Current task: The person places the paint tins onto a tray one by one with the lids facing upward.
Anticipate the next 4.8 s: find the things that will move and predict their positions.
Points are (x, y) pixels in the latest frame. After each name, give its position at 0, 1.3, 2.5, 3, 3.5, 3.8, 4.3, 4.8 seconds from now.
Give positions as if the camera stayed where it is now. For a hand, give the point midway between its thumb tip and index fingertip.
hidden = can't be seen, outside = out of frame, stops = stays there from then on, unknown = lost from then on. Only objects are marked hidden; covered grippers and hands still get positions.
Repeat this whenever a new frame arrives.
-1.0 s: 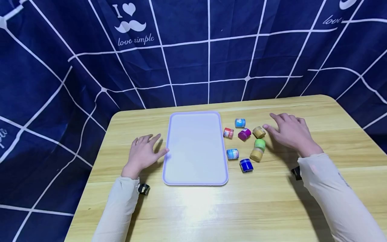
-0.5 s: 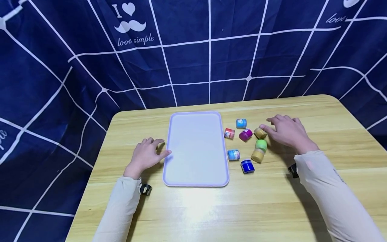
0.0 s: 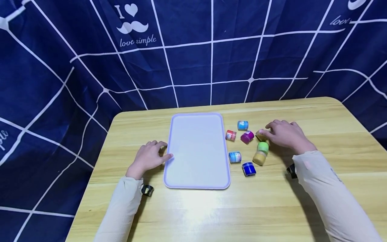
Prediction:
ochre yellow paint tin: (261, 136) (261, 135) (262, 130) (252, 126) (234, 130) (225, 137) (212, 150) (203, 160)
right hand: (269, 129) (268, 134) (269, 129) (258, 125) (241, 130) (232, 138) (219, 151) (209, 162)

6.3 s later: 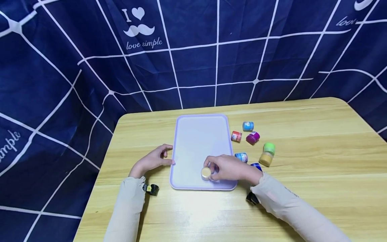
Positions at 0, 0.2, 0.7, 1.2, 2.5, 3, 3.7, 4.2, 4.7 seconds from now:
light blue paint tin: (241, 157) (241, 157) (241, 157) (241, 157) (240, 158) (240, 158) (241, 157) (240, 153) (231, 156)
right hand: (215, 175) (214, 175) (220, 163) (238, 150) (244, 159) (244, 160) (246, 159) (245, 155) (237, 158)

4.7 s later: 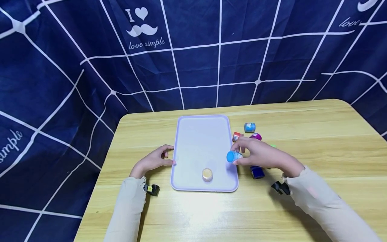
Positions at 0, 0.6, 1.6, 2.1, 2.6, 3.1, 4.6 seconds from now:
light blue paint tin: (233, 157) (227, 162) (225, 175) stops
right hand: (239, 159) (235, 165) (232, 176) (234, 175) (233, 175) (245, 161) (277, 158)

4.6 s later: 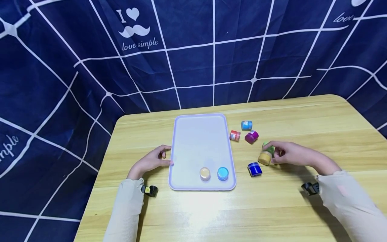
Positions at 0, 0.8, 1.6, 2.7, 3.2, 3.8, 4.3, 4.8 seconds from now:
ochre yellow paint tin: (265, 158) (265, 158) (263, 158) (264, 158) (263, 155) (254, 150) (239, 145) (223, 147)
right hand: (273, 156) (270, 158) (269, 160) (271, 159) (271, 156) (262, 152) (246, 147) (232, 149)

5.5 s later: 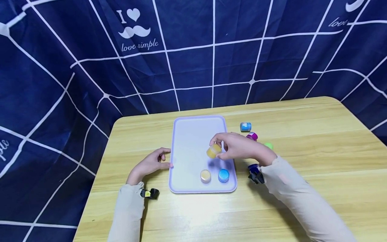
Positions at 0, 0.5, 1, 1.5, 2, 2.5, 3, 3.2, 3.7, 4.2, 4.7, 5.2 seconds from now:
ochre yellow paint tin: (213, 151) (208, 156) (206, 158) stops
right hand: (221, 152) (214, 156) (211, 160) (212, 160) (211, 161) (213, 156) (230, 143) (241, 142) (266, 141) (273, 148) (273, 153) (272, 153)

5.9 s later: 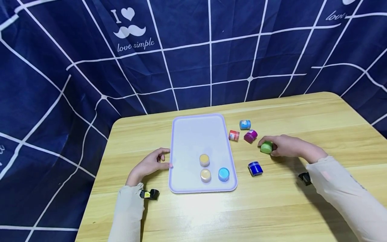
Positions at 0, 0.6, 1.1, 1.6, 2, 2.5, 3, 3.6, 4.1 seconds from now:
lime green paint tin: (267, 147) (266, 146) (262, 143) (253, 139) (245, 137) (234, 140) (227, 144) (223, 152) (221, 158)
right hand: (272, 151) (271, 149) (268, 146) (258, 143) (251, 140) (239, 142) (233, 145) (229, 153) (227, 159)

